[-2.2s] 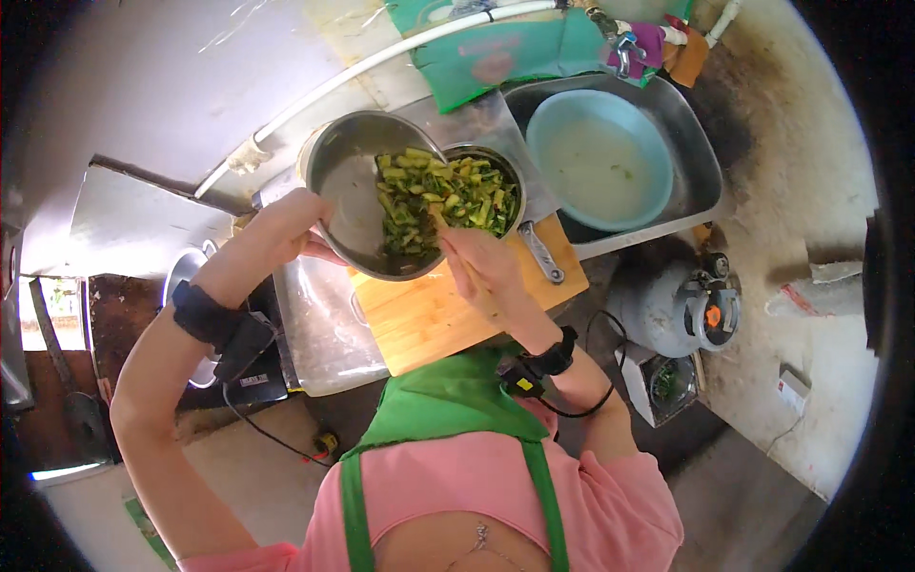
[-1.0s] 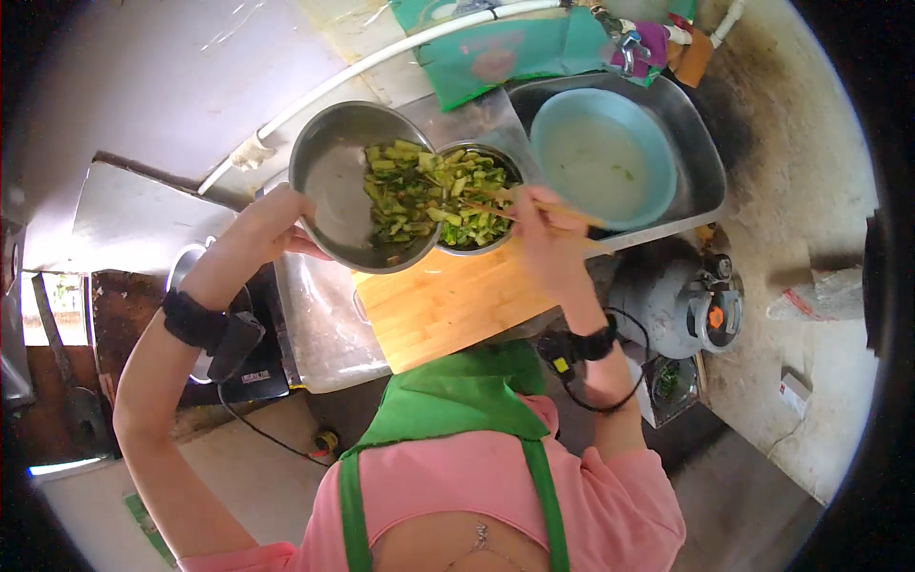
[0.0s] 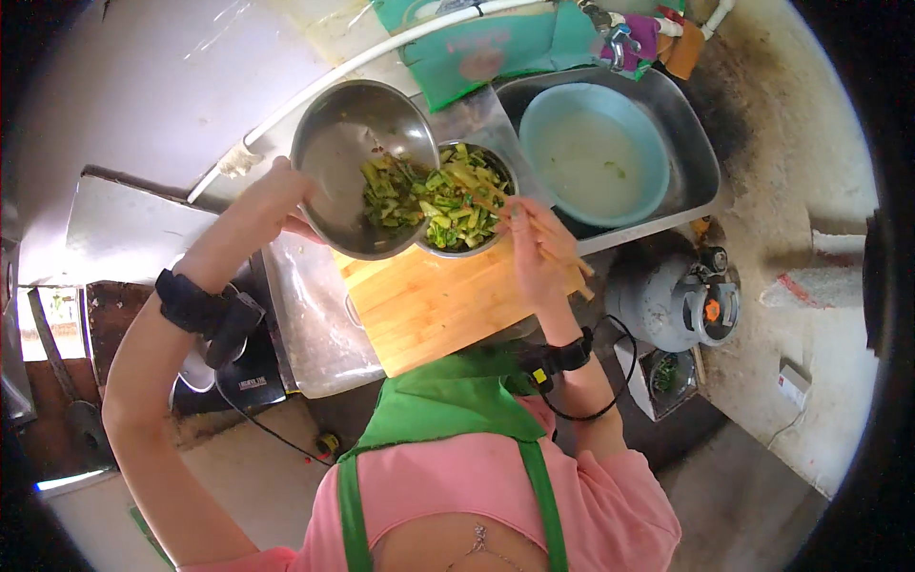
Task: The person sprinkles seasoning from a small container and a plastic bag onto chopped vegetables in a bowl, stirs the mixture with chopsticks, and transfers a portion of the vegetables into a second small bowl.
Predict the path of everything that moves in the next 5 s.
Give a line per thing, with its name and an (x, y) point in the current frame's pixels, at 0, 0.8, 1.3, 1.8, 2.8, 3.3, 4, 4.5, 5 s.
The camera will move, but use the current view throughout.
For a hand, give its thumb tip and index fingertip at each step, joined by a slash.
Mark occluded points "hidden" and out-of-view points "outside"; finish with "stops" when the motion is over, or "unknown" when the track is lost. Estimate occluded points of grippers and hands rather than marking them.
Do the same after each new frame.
large steel mixing bowl: (365, 170) (363, 168) (351, 176) (342, 170) (369, 147) (362, 147) (383, 138) (388, 137) (384, 129)
pair of wooden chopsticks: (523, 226) (461, 264) (521, 250) (520, 229) (505, 251) (517, 240) (537, 115) (521, 119) (552, 129)
chopped green vegetables: (436, 197) (444, 188) (445, 194) (439, 193) (463, 197) (457, 195) (477, 198) stops
left hand: (312, 191)/(315, 165) (313, 192)/(311, 157) (299, 203)/(289, 164) (291, 198)/(285, 161) (320, 171)/(302, 147) (315, 171)/(298, 148) (304, 154)/(306, 109) (311, 155)/(313, 118) (307, 150)/(311, 110)
right hand: (512, 215)/(508, 203) (442, 256)/(441, 243) (510, 236)/(502, 228) (510, 215)/(503, 206) (495, 250)/(492, 232) (529, 235)/(520, 223) (520, 102)/(510, 94) (504, 100)/(494, 94) (558, 110)/(545, 103)

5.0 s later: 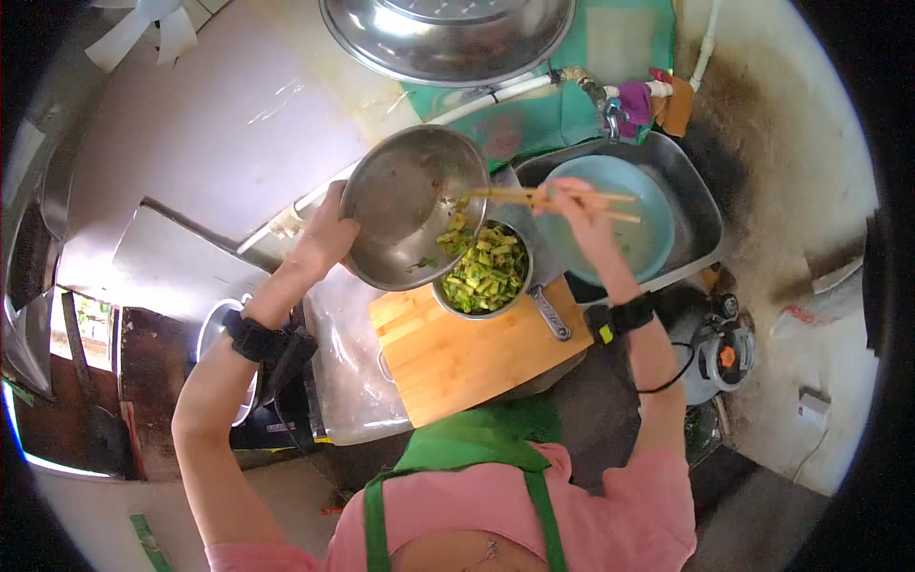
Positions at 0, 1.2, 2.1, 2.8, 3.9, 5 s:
large steel mixing bowl: (415, 206) (420, 203) (418, 195) (436, 196) (424, 190) (409, 191)
pair of wooden chopsticks: (553, 202) (531, 183) (555, 220) (543, 192) (455, 289) (466, 288)
left hand: (350, 221)/(353, 187) (351, 219)/(353, 183) (350, 215)/(348, 174) (362, 222)/(361, 174) (363, 212)/(354, 189) (358, 201)/(350, 194)
right hand: (557, 184)/(547, 179) (521, 180)/(514, 178) (559, 204)/(549, 199) (532, 190)/(523, 185) (450, 292)/(447, 271) (458, 307)/(459, 290)

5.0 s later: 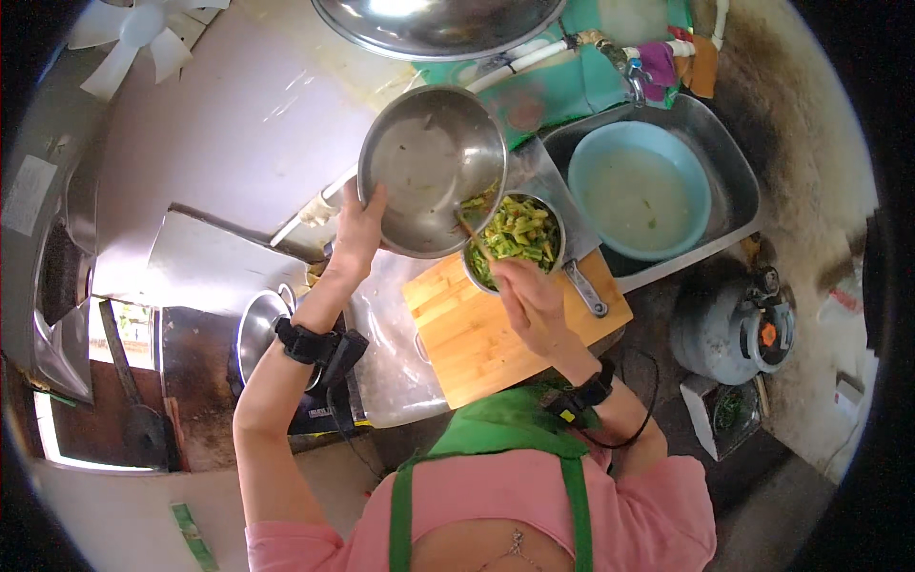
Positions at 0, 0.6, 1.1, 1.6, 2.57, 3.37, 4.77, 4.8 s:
large steel mixing bowl: (432, 172) (442, 170) (441, 178) (445, 179) (463, 180) (466, 172) (462, 164) (460, 163)
pair of wooden chopsticks: (495, 267) (474, 278) (543, 281) (537, 281) (578, 208) (586, 191) (575, 221) (577, 221)
left hand: (380, 186)/(373, 179) (389, 209)/(376, 173) (377, 209)/(369, 174) (380, 212)/(371, 172) (386, 218)/(383, 161) (391, 220)/(381, 159) (387, 212)/(374, 159) (386, 212)/(372, 159)
right hand: (487, 288)/(487, 270) (471, 283)/(468, 267) (547, 282)/(536, 272) (532, 288)/(529, 274) (600, 205)/(590, 198) (604, 186)/(593, 180) (592, 208)/(580, 208) (594, 208)/(583, 208)

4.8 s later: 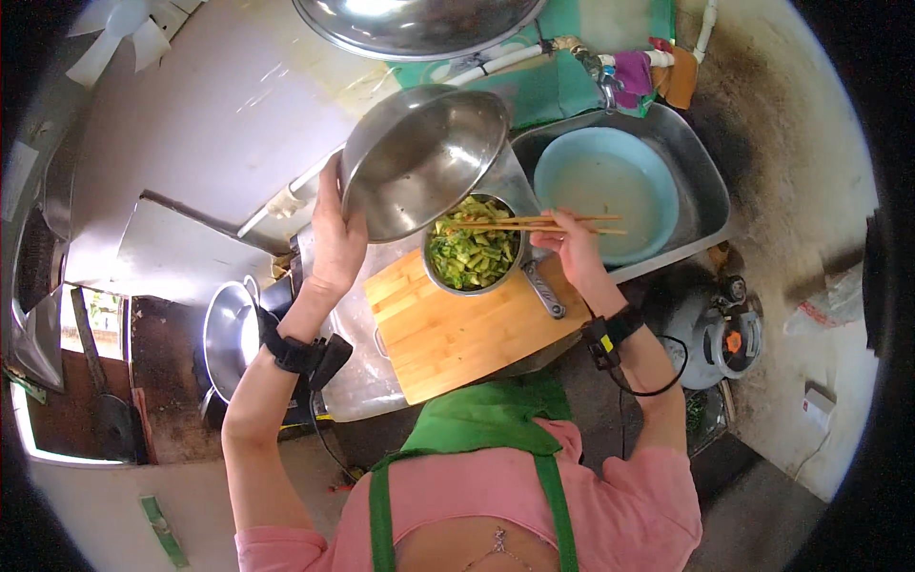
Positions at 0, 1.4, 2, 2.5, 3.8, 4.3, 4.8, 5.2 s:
large steel mixing bowl: (423, 162) (337, 271) (331, 286) stops
small steel bowl: (473, 246) (473, 246) (473, 246) (472, 244) (425, 314) stops
pair of wooden chopsticks: (539, 223) (583, 211) (559, 268) (552, 239) (450, 309) (487, 297) (475, 292) (472, 291)
chopped green vegetables: (473, 246) (473, 246) (473, 246) (472, 243) (425, 314) (402, 322) (397, 323) (404, 322)
left hand: (349, 206)/(338, 154) (322, 308)/(335, 303) (361, 331)/(379, 331) (469, 283)/(468, 261) (422, 356)/(416, 328) stops
right hand: (557, 210)/(546, 211) (576, 196)/(569, 195) (542, 262)/(541, 256) (535, 232)/(534, 231) (443, 295)/(443, 297) (470, 295)/(470, 296) (456, 288)/(457, 289) (458, 277)/(458, 281)

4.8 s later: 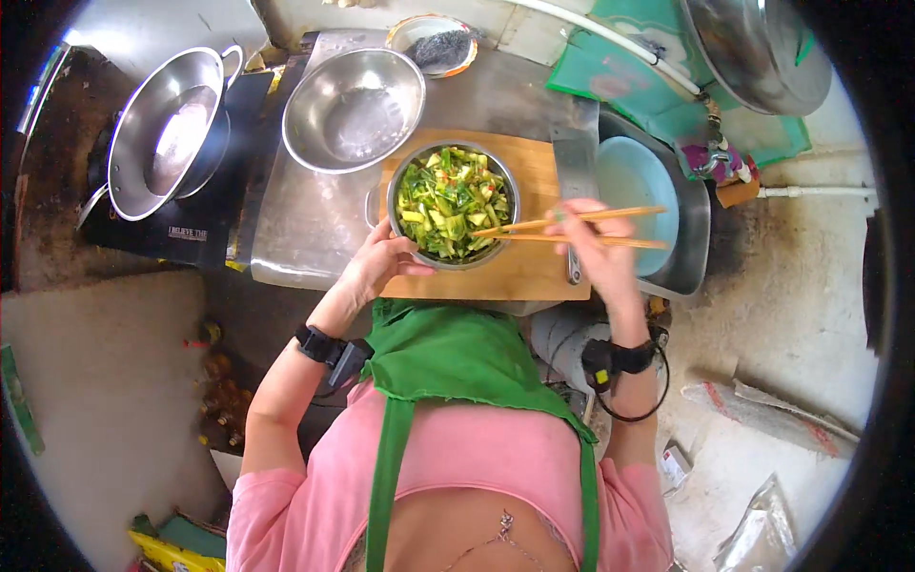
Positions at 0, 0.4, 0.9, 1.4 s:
pair of wooden chopsticks: (569, 230) (551, 223) (567, 225) (592, 230)
right hand: (553, 214)/(545, 213) (550, 202)/(538, 202) (565, 205)/(554, 207) (592, 213)/(580, 211)

